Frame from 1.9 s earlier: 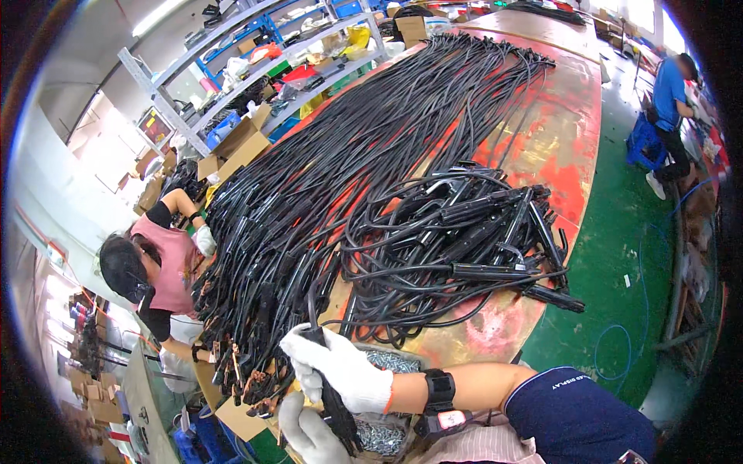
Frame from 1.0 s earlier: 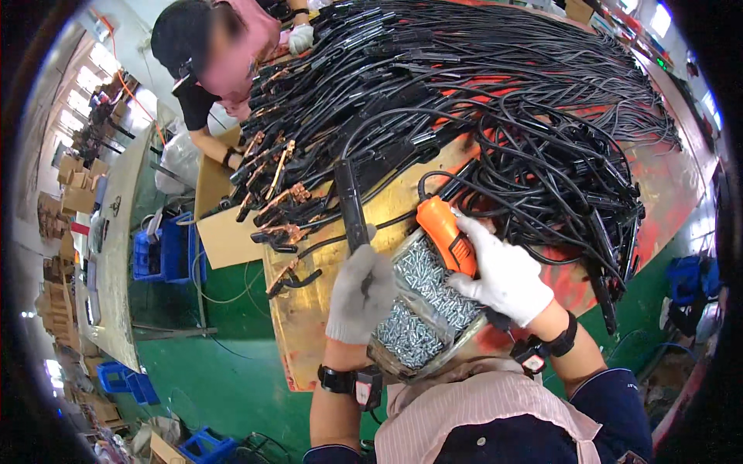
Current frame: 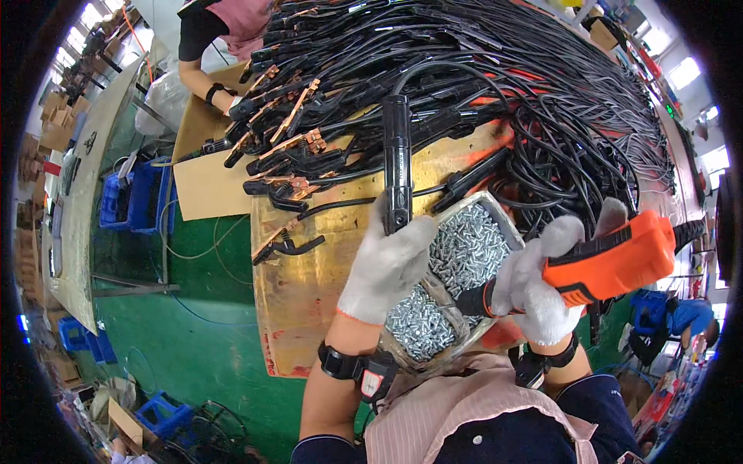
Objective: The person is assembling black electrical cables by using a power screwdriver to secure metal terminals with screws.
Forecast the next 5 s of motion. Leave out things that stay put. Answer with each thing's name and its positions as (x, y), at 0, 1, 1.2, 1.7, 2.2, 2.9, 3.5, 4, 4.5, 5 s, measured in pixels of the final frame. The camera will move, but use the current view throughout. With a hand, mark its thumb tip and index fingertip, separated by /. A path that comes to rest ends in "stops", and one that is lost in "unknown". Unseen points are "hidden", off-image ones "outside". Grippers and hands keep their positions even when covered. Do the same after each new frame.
orange and black power screwdriver: (575, 269) (619, 218) (597, 184) (588, 180) (592, 242) (617, 238) (631, 231) (623, 221) (617, 225) (625, 230)
black cable with clamp handle: (397, 162) (397, 174) stops
left hand: (425, 222)/(412, 188) (385, 201)/(399, 198) (356, 197)/(406, 202) (357, 198)/(411, 204) (371, 199)/(409, 204) (425, 221)/(410, 207) (426, 229)/(413, 209) (431, 232)/(411, 204) (428, 233)/(422, 214) (427, 232)/(422, 214)
right hand: (510, 293)/(596, 195) (614, 211)/(600, 217) (614, 156)/(599, 167) (578, 167)/(578, 159) (522, 258)/(543, 203) (573, 234)/(611, 186) (619, 221)/(635, 179) (594, 211)/(612, 182) (586, 214)/(602, 186) (597, 221)/(612, 193)

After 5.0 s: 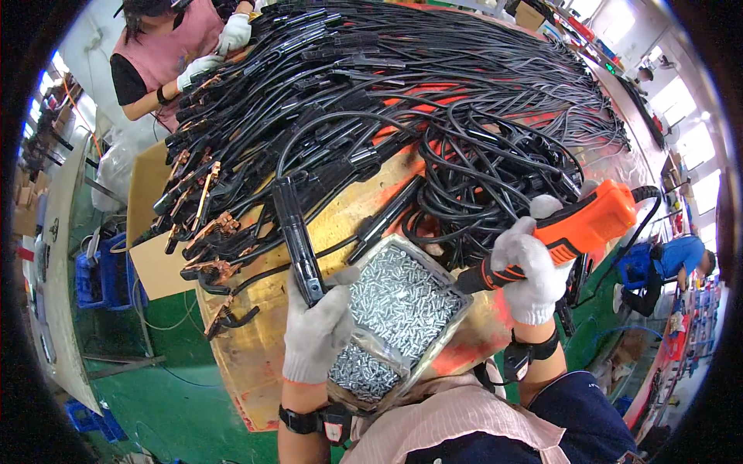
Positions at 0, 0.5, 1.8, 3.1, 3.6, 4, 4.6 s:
orange and black power screwdriver: (557, 240) (569, 219) (350, 295) (663, 319) (635, 290) (465, 271) (476, 287)
black cable with clamp handle: (297, 240) (300, 239) (317, 235) (570, 167) hidden hidden hidden
black cable with clamp handle: (387, 216) (387, 216) (387, 216) (387, 216) (387, 216) (350, 235) (361, 227)
left hand: (342, 289)/(337, 271) (346, 292)/(318, 261) (357, 286)/(329, 260) (591, 266)/(558, 172) (518, 266)/(512, 220) (249, 326)/(244, 306) (211, 327)/(201, 318)
right hand: (519, 241)/(536, 201) (605, 183)/(591, 173) (360, 251)/(372, 197) (678, 322)/(688, 313) (647, 284)/(653, 261) (414, 305)/(438, 221) (380, 213)/(365, 193)

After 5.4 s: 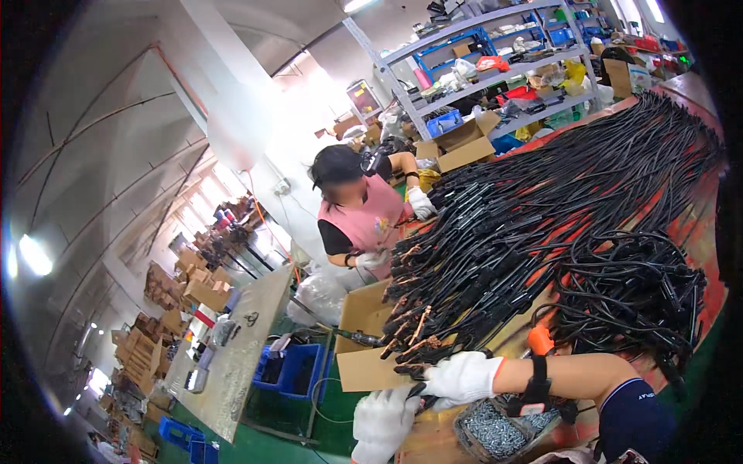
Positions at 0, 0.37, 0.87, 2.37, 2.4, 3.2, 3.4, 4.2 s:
orange and black power screwdriver: (540, 342) (540, 342) hidden (539, 356) (540, 356) (563, 373) (565, 380) (580, 340)
black cable with clamp handle: (427, 387) (457, 389) (526, 379) (473, 346) (474, 345) (484, 342) stops
left hand: (416, 397)/(407, 389) (459, 397)/(451, 372) (504, 412)/(503, 401) (491, 378)/(485, 361) (489, 379)/(485, 361) (491, 373)/(489, 361) (492, 375)/(489, 361) (480, 366)/(487, 368)
right hand: (438, 410)/(431, 388) (481, 404)/(479, 388) (528, 322)/(526, 321) (546, 389)/(551, 352) (547, 391)/(554, 352) (550, 388)/(556, 352) (539, 400)/(564, 359) (577, 332)/(573, 303)

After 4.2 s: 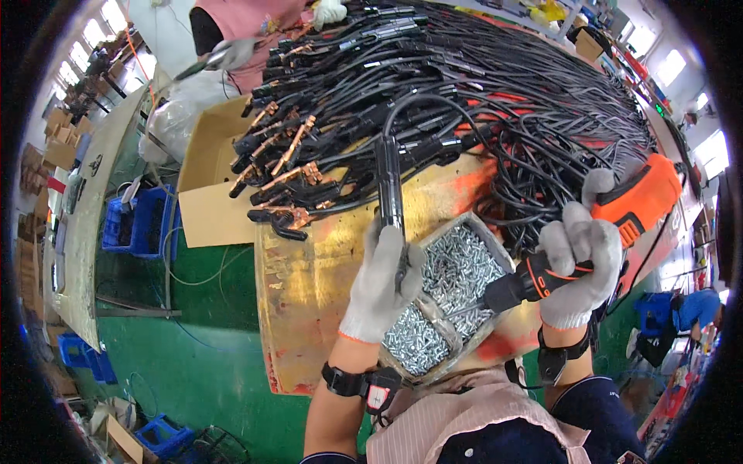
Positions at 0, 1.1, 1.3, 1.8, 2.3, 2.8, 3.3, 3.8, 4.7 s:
orange and black power screwdriver: (592, 238) (576, 261) (566, 260) (560, 238) (590, 239) (575, 235) (572, 234) (607, 219) (575, 203)
black cable with clamp handle: (389, 191) (389, 205) (388, 207) (387, 203) (388, 197) (383, 203) (387, 200) (389, 204) (394, 204)
left hand: (390, 228)/(396, 232) (367, 224)/(395, 223) (370, 226)/(396, 226) (359, 230)/(396, 222) (417, 250)/(398, 236) (413, 257)/(392, 227) (424, 253)/(403, 238) (425, 260)/(396, 226) (429, 256)/(390, 227)
right hand: (600, 227)/(588, 180) (523, 266)/(556, 194) (470, 259)/(531, 178) (442, 248)/(485, 189) (560, 232)/(568, 205) (544, 229)/(558, 200) (540, 230)/(557, 198) (616, 204)/(617, 169) (534, 193)/(559, 133)

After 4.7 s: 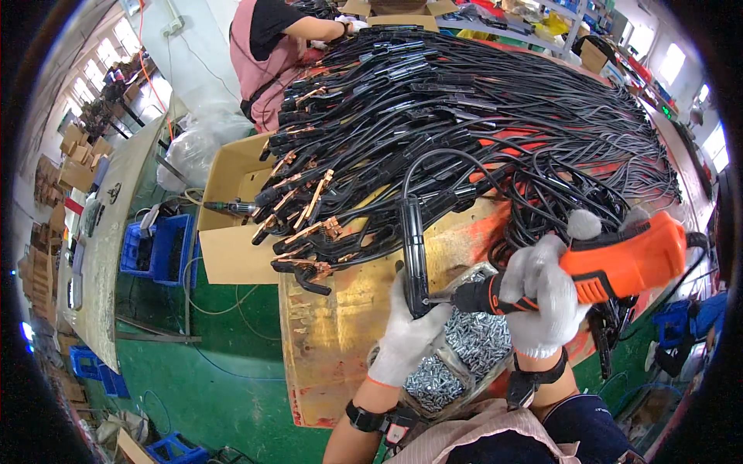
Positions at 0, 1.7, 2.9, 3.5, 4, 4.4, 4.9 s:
orange and black power screwdriver: (580, 273) hidden (540, 338) (544, 370) stops
black cable with clamp handle: (414, 255) (446, 275) (376, 391) stops
black cable with clamp handle: (306, 269) (306, 269) (309, 267) (327, 275) (398, 313) (427, 321) (487, 326)
left hand: (447, 303)/(410, 273) (405, 315)/(412, 298) (310, 289)/(309, 272) (313, 294)/(306, 269) (347, 327)/(339, 304) (411, 342)/(405, 297) (440, 345)/(441, 319)

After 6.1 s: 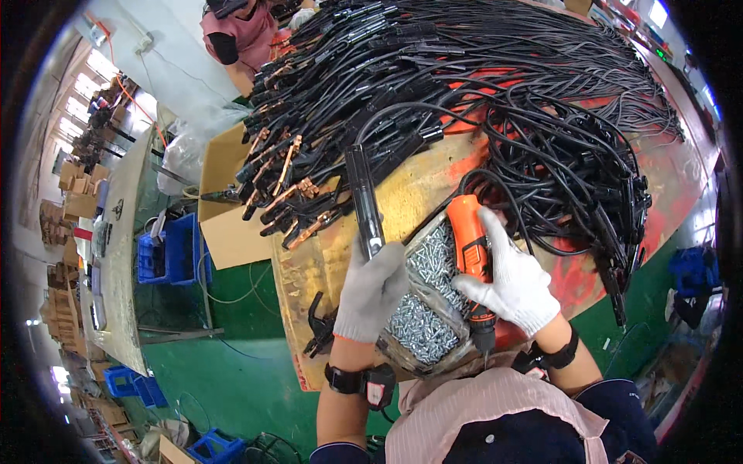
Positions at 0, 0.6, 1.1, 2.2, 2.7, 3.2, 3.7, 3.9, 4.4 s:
orange and black power screwdriver: (472, 261) (537, 274) (493, 265) (508, 228) (476, 263) (551, 220) (586, 222) (585, 220) (580, 172)
left hand: (395, 249)/(384, 221) (384, 247)/(381, 238) (406, 248)/(391, 226) (331, 237)/(380, 217) (350, 239)/(384, 224) (377, 234)/(390, 232) (400, 253)/(382, 234) (402, 248)/(383, 233) (409, 254)/(388, 228)
right hand: (462, 283)/(489, 219) (528, 308)/(563, 173) (472, 279)/(520, 177) (497, 219)/(514, 151) (426, 276)/(505, 145) (444, 230)/(469, 165) (549, 226)/(603, 161) (550, 225)/(607, 161) (601, 147)/(591, 150)

